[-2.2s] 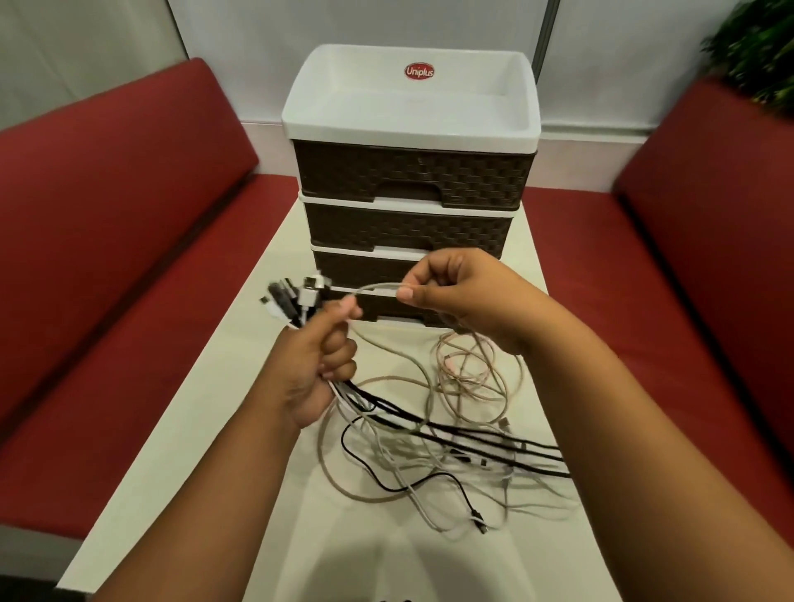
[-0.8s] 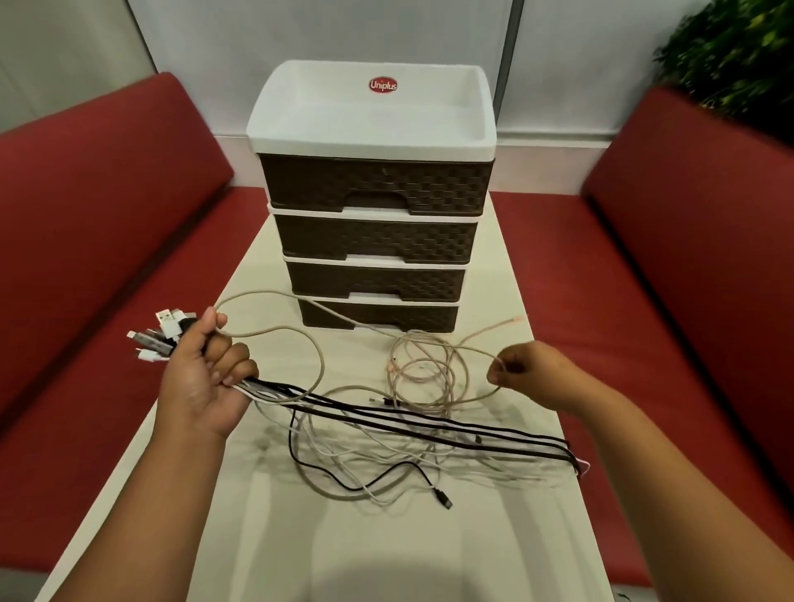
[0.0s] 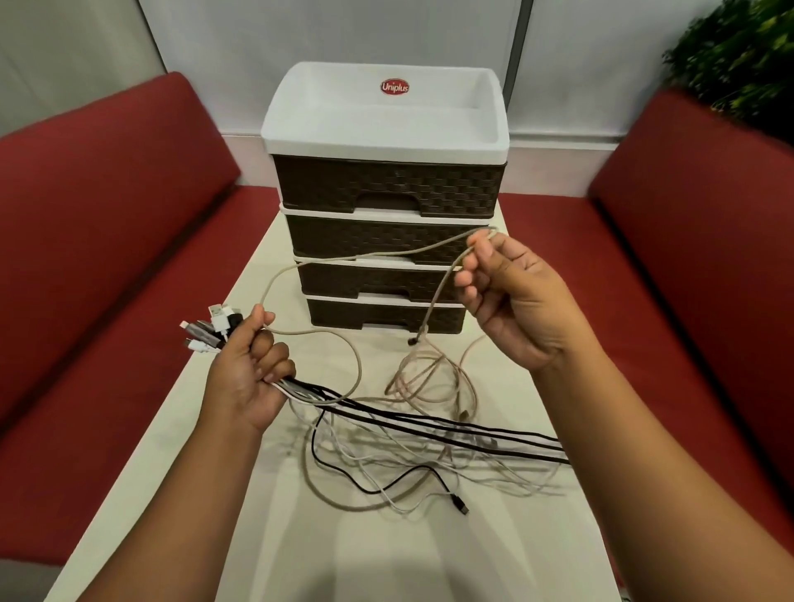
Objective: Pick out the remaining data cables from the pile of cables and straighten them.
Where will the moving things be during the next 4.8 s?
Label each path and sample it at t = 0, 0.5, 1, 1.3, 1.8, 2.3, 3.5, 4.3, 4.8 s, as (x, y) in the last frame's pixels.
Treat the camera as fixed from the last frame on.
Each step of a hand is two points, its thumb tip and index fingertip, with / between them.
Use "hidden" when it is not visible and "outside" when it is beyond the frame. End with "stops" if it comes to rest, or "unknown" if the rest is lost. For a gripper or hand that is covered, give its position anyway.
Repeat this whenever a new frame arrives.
bundle of black and white data cables: (308, 395) (309, 400) (315, 402) (349, 378) (334, 341) (330, 374) (318, 389) (367, 430) (285, 357)
left hand: (262, 306)/(269, 321) (265, 311)/(271, 326) (256, 297)/(253, 343) (293, 255)/(281, 321) (179, 228)/(211, 294) (215, 263)/(217, 329) (215, 299)/(194, 348) (407, 395)/(395, 409) (282, 308)/(271, 330)
right hand: (477, 245)/(470, 243) (521, 337)/(518, 364) (612, 413)/(622, 398) (421, 358)/(415, 306) (464, 413)/(486, 420) (483, 450)/(497, 426) (490, 440)/(478, 450) (402, 382)/(404, 393) (454, 401)/(467, 407)

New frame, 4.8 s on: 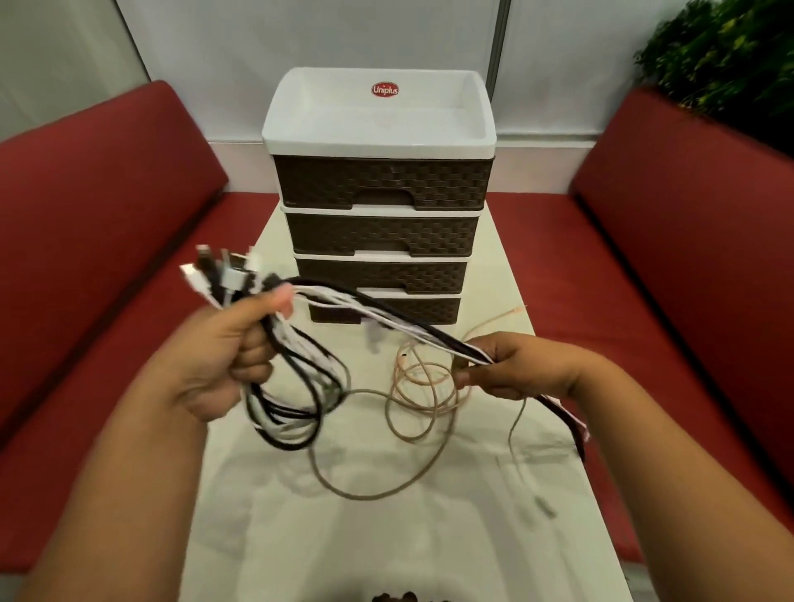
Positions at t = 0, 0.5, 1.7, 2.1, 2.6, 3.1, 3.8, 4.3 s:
bundle of black and white data cables: (298, 341) (291, 360) (359, 383) (331, 371) (303, 364) (338, 400) (319, 399) (314, 373)
pinkish-beige data cable: (424, 397) (424, 397) (424, 397) (424, 397) (424, 397) (424, 397) (424, 397) (452, 317)
left hand: (294, 295)/(284, 316) (278, 318)/(270, 335) (407, 359)/(412, 336) (358, 337)/(345, 354) (334, 326)/(321, 349) (377, 378)/(372, 337) (284, 269)/(288, 317) (280, 249)/(276, 286)
right hand: (455, 379)/(468, 383) (495, 383)/(514, 402) (385, 336)/(413, 357) (400, 328)/(414, 355) (451, 336)/(474, 360) (467, 388)/(498, 416) (474, 341)/(481, 354) (468, 326)/(483, 330)

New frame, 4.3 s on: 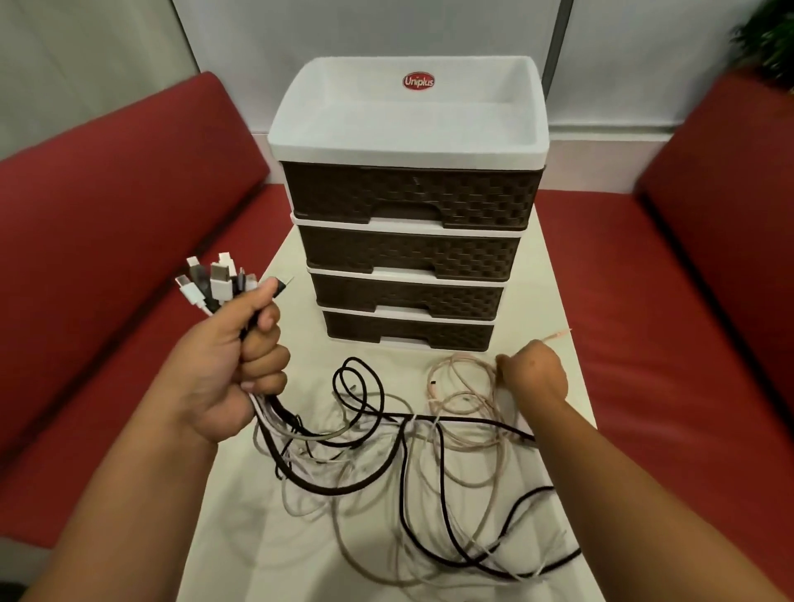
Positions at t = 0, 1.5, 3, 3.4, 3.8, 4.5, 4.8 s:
bundle of black and white data cables: (298, 434) (380, 438) (345, 413) (423, 466) (394, 349) (276, 322) (306, 362)
pinkish-beige data cable: (468, 400) (507, 442) (528, 482) (533, 538) (552, 533) (568, 492) (563, 504)
left hand: (270, 280)/(260, 327) (368, 305)/(380, 370) (315, 261)/(299, 309) (477, 448)/(470, 435) (417, 291)/(410, 312) (257, 268)/(252, 289) (309, 325)/(301, 336)
right hand: (501, 356)/(519, 361) (398, 415)/(397, 461) (516, 391)/(530, 400) (458, 393)/(461, 390) (477, 330)/(485, 328) (590, 356)/(597, 371) (565, 338)/(576, 356)

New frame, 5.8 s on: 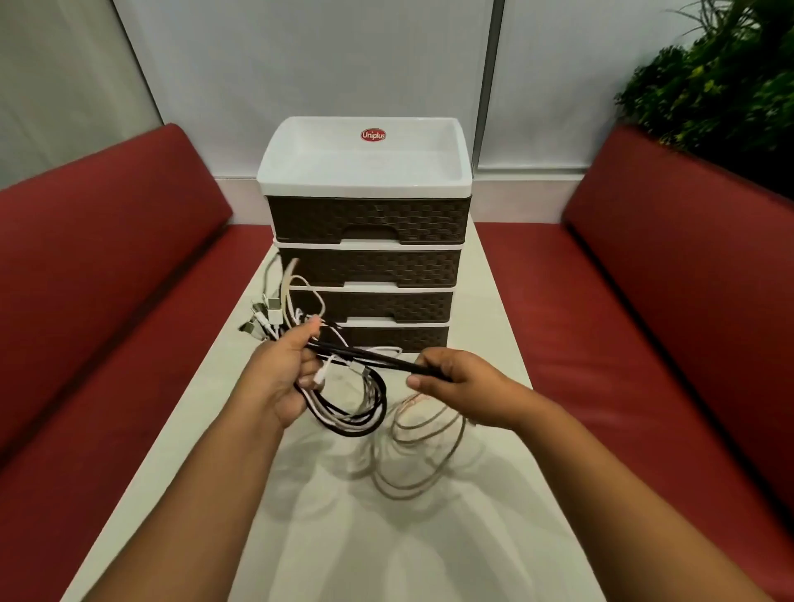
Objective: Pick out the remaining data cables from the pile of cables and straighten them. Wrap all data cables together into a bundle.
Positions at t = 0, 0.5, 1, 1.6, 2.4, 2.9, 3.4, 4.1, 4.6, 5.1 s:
bundle of black and white data cables: (335, 379) (312, 340) (293, 363) (330, 412) (324, 379) (328, 367) (392, 333) (401, 263) (345, 316) (323, 358)
pinkish-beige data cable: (419, 441) (455, 398) (527, 363) (489, 423) (548, 481) hidden hidden hidden hidden hidden
left hand: (323, 320)/(319, 337) (286, 283)/(282, 300) (269, 310)/(264, 324) (349, 362)/(327, 375) (285, 257)/(301, 277) (276, 325)/(296, 327) (393, 348)/(366, 307) (357, 261)/(329, 313) (259, 220)/(242, 241) (225, 255)/(251, 273)
right hand: (403, 381)/(421, 389) (473, 345)/(491, 351) (548, 362)/(551, 385) (525, 402)/(524, 394) (296, 427)/(314, 419) (363, 390)/(387, 409) (394, 343)/(421, 354) (481, 308)/(499, 304) (403, 392)/(416, 400) (379, 410)/(396, 425)

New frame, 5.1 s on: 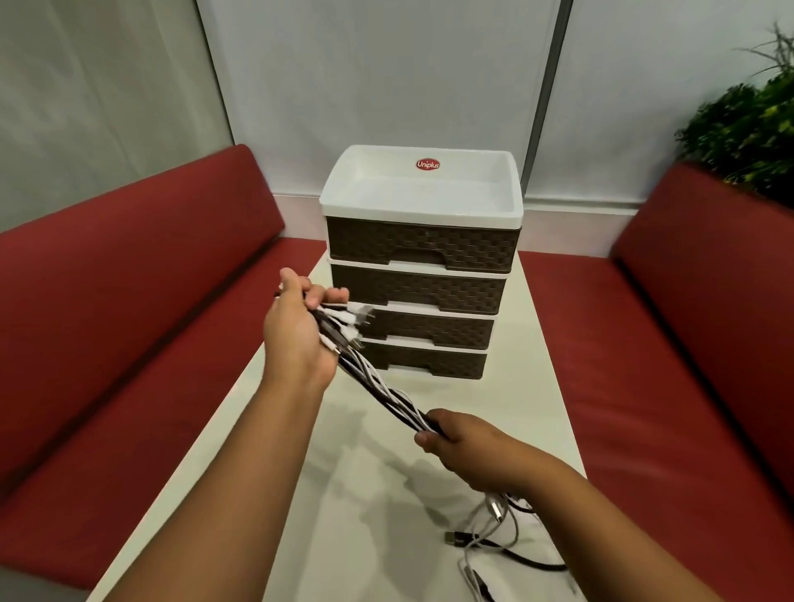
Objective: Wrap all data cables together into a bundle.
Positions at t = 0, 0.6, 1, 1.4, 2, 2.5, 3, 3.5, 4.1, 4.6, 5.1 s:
bundle of black and white data cables: (366, 372) (412, 374) (405, 423) (424, 423) (434, 369) (371, 326) (378, 359) (397, 428) (403, 421) (367, 350) (333, 337)
pinkish-beige data cable: hidden hidden hidden hidden hidden hidden (592, 543) (579, 511) (559, 479) (545, 456) (544, 453)
left hand: (288, 269)/(309, 287) (452, 378)/(432, 395) (449, 430)/(455, 443) (434, 456)/(413, 448) (436, 317)/(437, 333) (335, 254)/(336, 275) (406, 326)/(393, 358) (453, 415)/(440, 419) (421, 421)/(427, 418) (362, 307)/(364, 302) (336, 291)/(337, 316)
right hand: (415, 430)/(430, 447) (416, 456)/(431, 454) (424, 458)/(424, 458) (462, 434)/(479, 436) (496, 381)/(494, 383) (430, 453)/(429, 459) (415, 403)/(421, 395) (428, 413)/(434, 395) (460, 393)/(453, 379) (461, 357)/(456, 373) (367, 437)/(374, 438)

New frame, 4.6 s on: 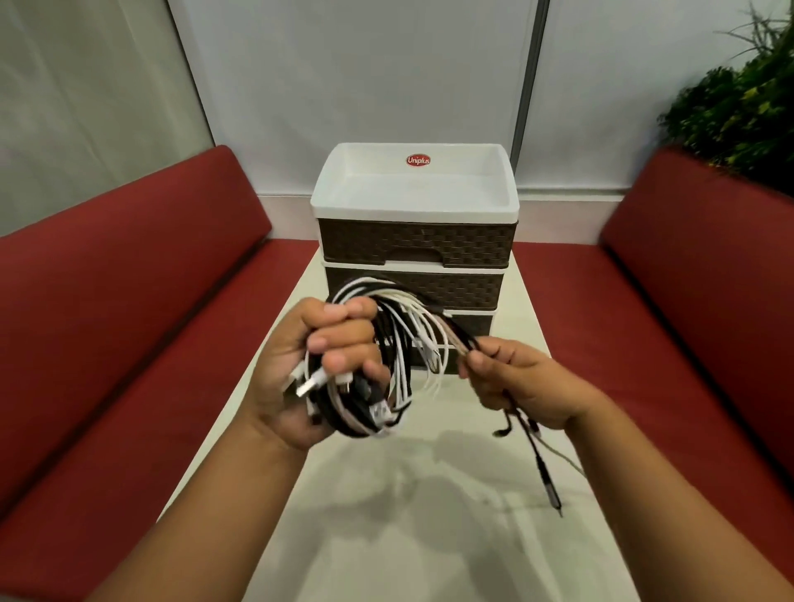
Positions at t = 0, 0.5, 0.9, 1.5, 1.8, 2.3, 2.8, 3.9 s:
bundle of black and white data cables: (372, 357) (334, 344) (340, 360) (415, 436) (415, 434) (376, 317) (353, 334) (396, 335)
pinkish-beige data cable: (561, 457) (560, 453) (559, 450) (557, 446) (553, 427) (427, 360) (402, 392) (426, 308)
left hand: (367, 315)/(368, 309) (335, 296)/(338, 323) (386, 354)/(391, 381) (419, 363)/(465, 392) (448, 418)/(449, 411) (366, 269)/(354, 283) (383, 326)/(389, 343) (384, 299)/(383, 298)
right hand: (467, 358)/(462, 374) (375, 443)/(381, 444) (408, 444)/(405, 432) (420, 396)/(413, 385) (432, 383)/(428, 370) (435, 373)/(423, 368) (417, 386)/(418, 390) (440, 346)/(426, 346)

